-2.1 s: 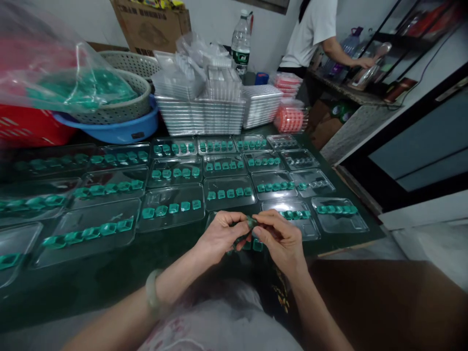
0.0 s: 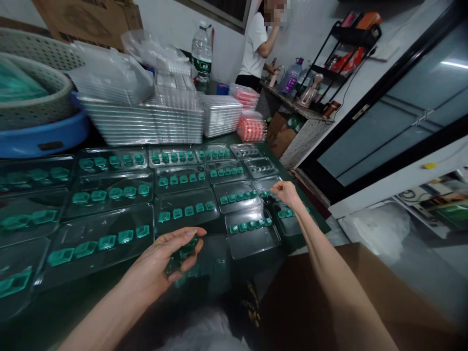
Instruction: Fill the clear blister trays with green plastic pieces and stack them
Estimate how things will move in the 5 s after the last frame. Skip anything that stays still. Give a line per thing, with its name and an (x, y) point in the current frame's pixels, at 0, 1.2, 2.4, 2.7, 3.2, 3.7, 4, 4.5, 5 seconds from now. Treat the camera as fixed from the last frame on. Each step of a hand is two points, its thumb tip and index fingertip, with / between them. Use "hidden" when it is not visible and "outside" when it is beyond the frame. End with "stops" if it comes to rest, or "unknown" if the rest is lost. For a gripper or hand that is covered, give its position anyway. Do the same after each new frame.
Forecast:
handful of green plastic pieces: (183, 253) (184, 256) (189, 263) (188, 264) (186, 266) (195, 257) (193, 260) (191, 261) (190, 270)
left hand: (196, 231)/(203, 230) (196, 234)/(201, 233) (204, 241)/(206, 242) (203, 242)/(206, 244) (202, 244)/(207, 244) (207, 240)/(214, 233) (202, 239)/(214, 234) (199, 242)/(212, 233) (200, 252)/(208, 239)
right hand: (272, 189)/(272, 191) (273, 189)/(272, 190) (275, 195)/(273, 194) (272, 195)/(273, 195) (275, 192)/(269, 185) (319, 241)/(323, 239) (315, 235)/(314, 230) (258, 241)/(254, 232) (212, 257)/(209, 253)

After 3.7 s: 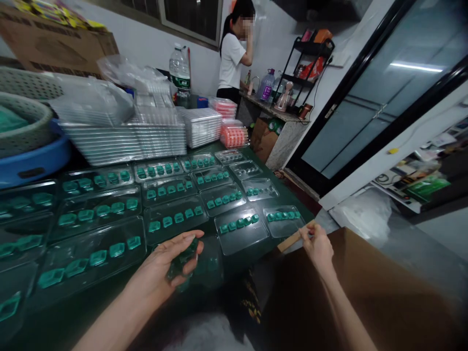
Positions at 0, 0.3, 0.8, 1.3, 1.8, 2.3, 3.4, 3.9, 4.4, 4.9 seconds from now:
handful of green plastic pieces: (185, 256) (183, 258) (181, 261) (182, 269) (174, 273) (174, 260) (176, 260) (175, 260) (171, 274) (174, 264)
green square plastic piece: hidden hidden hidden (186, 255) (187, 247) (184, 253) (185, 252) (184, 251) (176, 255) (185, 256)
left hand: (194, 239)/(202, 233) (190, 238)/(202, 234) (187, 241)/(200, 233) (190, 251)/(198, 240) (191, 243)/(195, 240) (191, 252)/(195, 244) (192, 252)/(198, 244) (193, 252)/(200, 247) (189, 248)/(193, 248) (192, 252)/(198, 248)
right hand: (303, 229)/(307, 228) (301, 225)/(300, 221) (243, 234)/(238, 226) (202, 255)/(199, 252) (203, 245)/(201, 243) (199, 252)/(196, 256) (199, 253)/(199, 259) (200, 251)/(199, 258) (199, 258)/(193, 244) (202, 259)/(196, 253)

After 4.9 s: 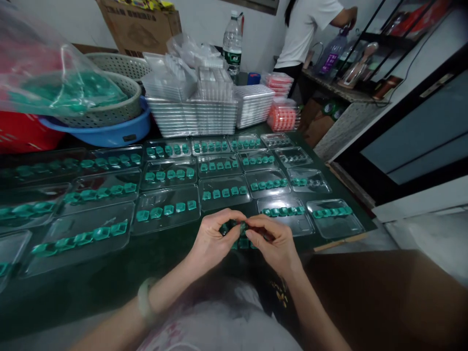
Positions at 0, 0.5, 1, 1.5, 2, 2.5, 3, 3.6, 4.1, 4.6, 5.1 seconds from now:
handful of green plastic pieces: (227, 229) (234, 227) (235, 230) (220, 227) (222, 225) (219, 223) (211, 217) (215, 220) (217, 215) (220, 214) (222, 219)
green square plastic piece: (244, 226) (250, 224) (290, 199) (312, 181) (309, 179) stops
green square plastic piece: hidden hidden hidden hidden hidden hidden hidden (233, 204) (232, 209) (237, 216) (238, 223)
left hand: (243, 224)/(247, 222) (246, 221)/(255, 219) (254, 212)/(253, 211) (235, 208)/(236, 210) (236, 207)/(235, 209) (237, 203)/(237, 207) (219, 204)/(228, 199) (231, 201)/(228, 203) (234, 206)/(232, 202) (239, 220)/(236, 212) (241, 228)/(235, 220)
right hand: (251, 233)/(246, 226) (253, 226)/(253, 217) (291, 199)/(291, 196) (312, 179)/(314, 180) (311, 178)/(310, 180) (306, 179)/(309, 181) (311, 185)/(308, 176) (236, 207)/(232, 205) (237, 208)/(229, 206) (241, 221)/(240, 219) (243, 224)/(243, 217)

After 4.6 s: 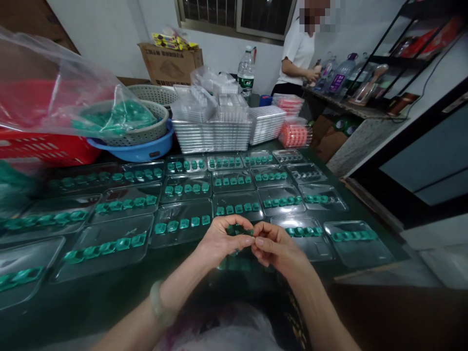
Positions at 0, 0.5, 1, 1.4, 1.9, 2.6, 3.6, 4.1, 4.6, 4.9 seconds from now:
handful of green plastic pieces: (235, 231) (238, 236) (236, 231) (235, 226) (235, 235) (234, 235) (239, 247) (237, 250) (238, 257) (235, 258)
green square plastic piece: (252, 234) (254, 242) (247, 248) (245, 235) (258, 232) (251, 236) (257, 243) (257, 240) (258, 245) (254, 241)
left hand: (254, 239)/(251, 230) (257, 248)/(251, 238) (242, 215)/(241, 221) (239, 211)/(237, 216) (245, 221)/(246, 214) (252, 232)/(249, 235) (259, 246)/(254, 249) (254, 237)/(251, 242) (255, 243)/(251, 255) (249, 237)/(247, 243)
right hand: (257, 240)/(256, 238) (259, 243)/(258, 235) (247, 254)/(249, 243) (249, 246)/(249, 241) (263, 236)/(263, 229) (256, 240)/(255, 240) (260, 241)/(261, 246) (261, 240)/(269, 237) (264, 245)/(265, 235) (266, 245)/(269, 231)

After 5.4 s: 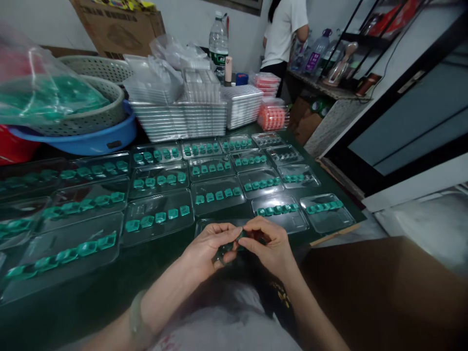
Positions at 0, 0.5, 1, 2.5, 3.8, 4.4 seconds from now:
handful of green plastic pieces: (223, 251) (222, 231) (207, 228) (204, 231) (215, 228) (236, 212)
green square plastic piece: (241, 235) (309, 189) (310, 174) (309, 174) (299, 175) (300, 174)
left hand: (240, 229)/(238, 239) (232, 213)/(239, 215) (216, 214)/(223, 210) (213, 217)/(219, 213) (225, 214)/(229, 212) (251, 198)/(252, 203)
right hand: (243, 239)/(243, 233) (308, 190)/(308, 184) (310, 174)/(309, 171) (309, 171)/(310, 168) (300, 175)/(298, 174) (300, 174)/(299, 175)

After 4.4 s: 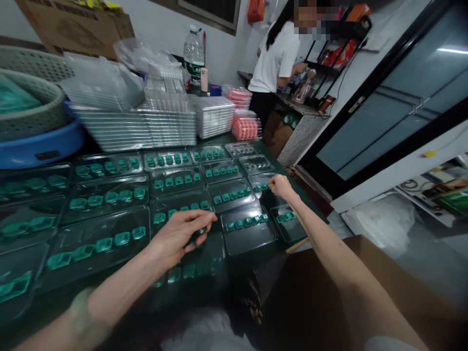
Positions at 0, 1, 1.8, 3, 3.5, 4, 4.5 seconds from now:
handful of green plastic pieces: (196, 234) hidden (227, 195) (181, 244) (182, 259) (174, 253) (176, 256)
green square plastic piece: hidden hidden hidden (200, 241) (206, 232) (199, 240) (198, 244)
left hand: (214, 216)/(216, 221) (270, 194)/(264, 196) (234, 182)/(241, 188) (203, 232)/(197, 238) (198, 242)/(201, 237) (194, 243)/(199, 238) (198, 249)/(196, 253)
right hand: (271, 185)/(270, 186) (267, 185)/(270, 184) (274, 178)/(270, 176) (206, 236)/(205, 237) (213, 230)/(213, 233) (205, 235)/(207, 238) (204, 239)/(205, 243)

